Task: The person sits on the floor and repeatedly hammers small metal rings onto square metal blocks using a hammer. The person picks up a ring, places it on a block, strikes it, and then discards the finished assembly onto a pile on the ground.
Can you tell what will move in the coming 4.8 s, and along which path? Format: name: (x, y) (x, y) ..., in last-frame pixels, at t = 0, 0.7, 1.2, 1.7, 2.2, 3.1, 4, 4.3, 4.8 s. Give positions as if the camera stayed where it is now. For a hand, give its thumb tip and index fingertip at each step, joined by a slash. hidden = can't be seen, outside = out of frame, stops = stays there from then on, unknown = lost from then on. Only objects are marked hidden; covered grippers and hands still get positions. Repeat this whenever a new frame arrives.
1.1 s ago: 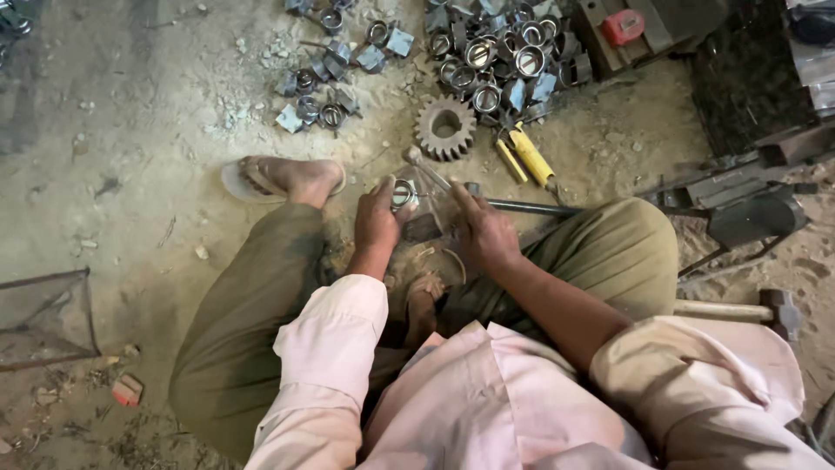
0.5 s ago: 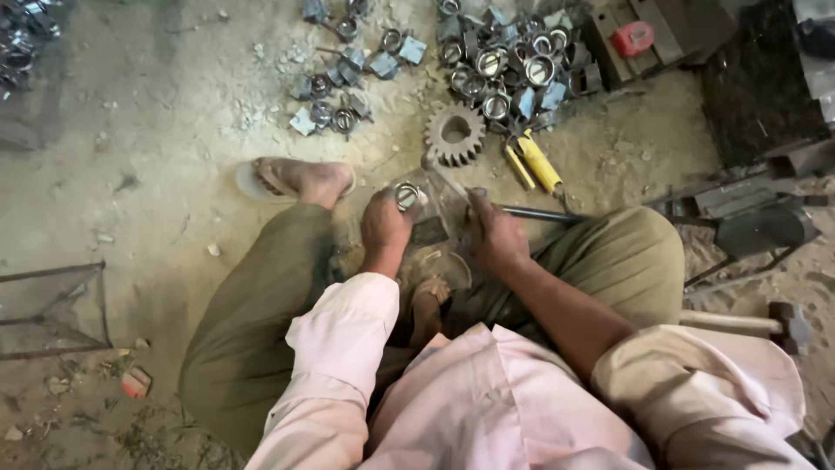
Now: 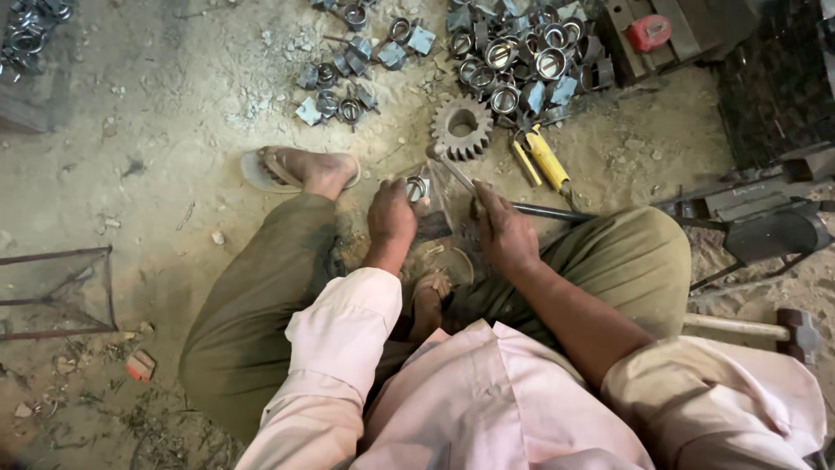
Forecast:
small metal hammer: (455, 171) (450, 175) (465, 180) (456, 173) (452, 187) (457, 181) (445, 178) (441, 195) (431, 199)
metal ring and block assembly: (415, 189) (414, 185) (414, 190) (415, 184) (416, 185) (405, 191) (411, 188) (405, 194) (401, 211)
left hand: (425, 199)/(404, 181) (421, 201)/(403, 181) (410, 204)/(410, 171) (418, 200)/(406, 169) (421, 198)/(407, 170) (417, 207)/(395, 188) (420, 207)/(399, 192) (417, 204)/(395, 186) (419, 225)/(393, 199)
right hand: (484, 217)/(480, 186) (480, 222)/(473, 190) (488, 213)/(485, 188) (480, 212)/(476, 183) (480, 223)/(472, 187) (482, 216)/(478, 191) (475, 228)/(468, 196) (473, 232)/(461, 202) (461, 227)/(454, 202)

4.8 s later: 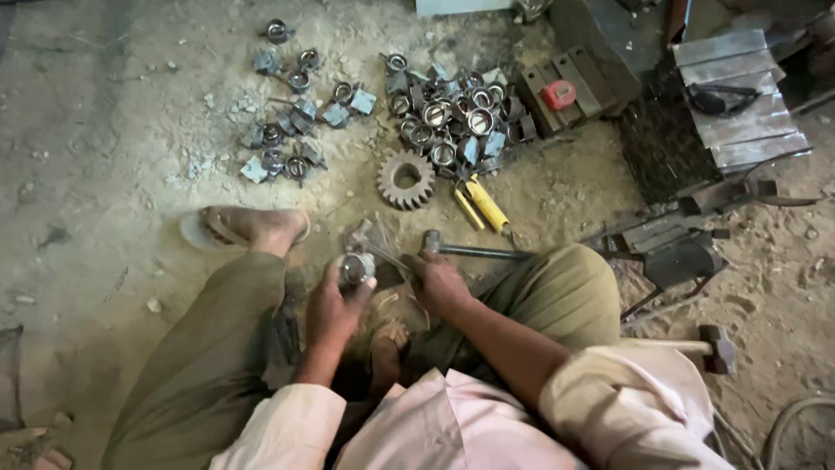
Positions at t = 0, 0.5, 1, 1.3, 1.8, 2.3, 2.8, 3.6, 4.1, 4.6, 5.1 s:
small metal hammer: (382, 255) (385, 259) (363, 250) (368, 253) (371, 253) (382, 279) (431, 206) (441, 207) stops
metal ring and block assembly: (354, 269) (405, 231) hidden hidden hidden hidden hidden hidden hidden hidden hidden
metal ring and block assembly: (312, 155) (312, 155) (312, 155) (312, 155) (320, 153) (303, 190) (362, 268) hidden hidden (366, 408) (325, 319)
left hand: (372, 281)/(345, 257) (390, 281)/(358, 233) (344, 243)/(322, 221) (310, 196)/(292, 181) (323, 151)/(328, 150) (297, 198)/(301, 192) (377, 276)/(375, 264) (298, 189)/(293, 168) (184, 189)/(158, 171) (87, 178)/(43, 160) (384, 280)/(352, 241)
right hand: (414, 279)/(406, 255) (422, 221)/(419, 220) (380, 279)/(387, 242) (387, 280)/(395, 260) (388, 278)/(398, 260) (401, 297)/(409, 283) (441, 225)/(444, 222) (310, 309)/(309, 310) outside/(205, 441) outside (398, 281)/(393, 274)

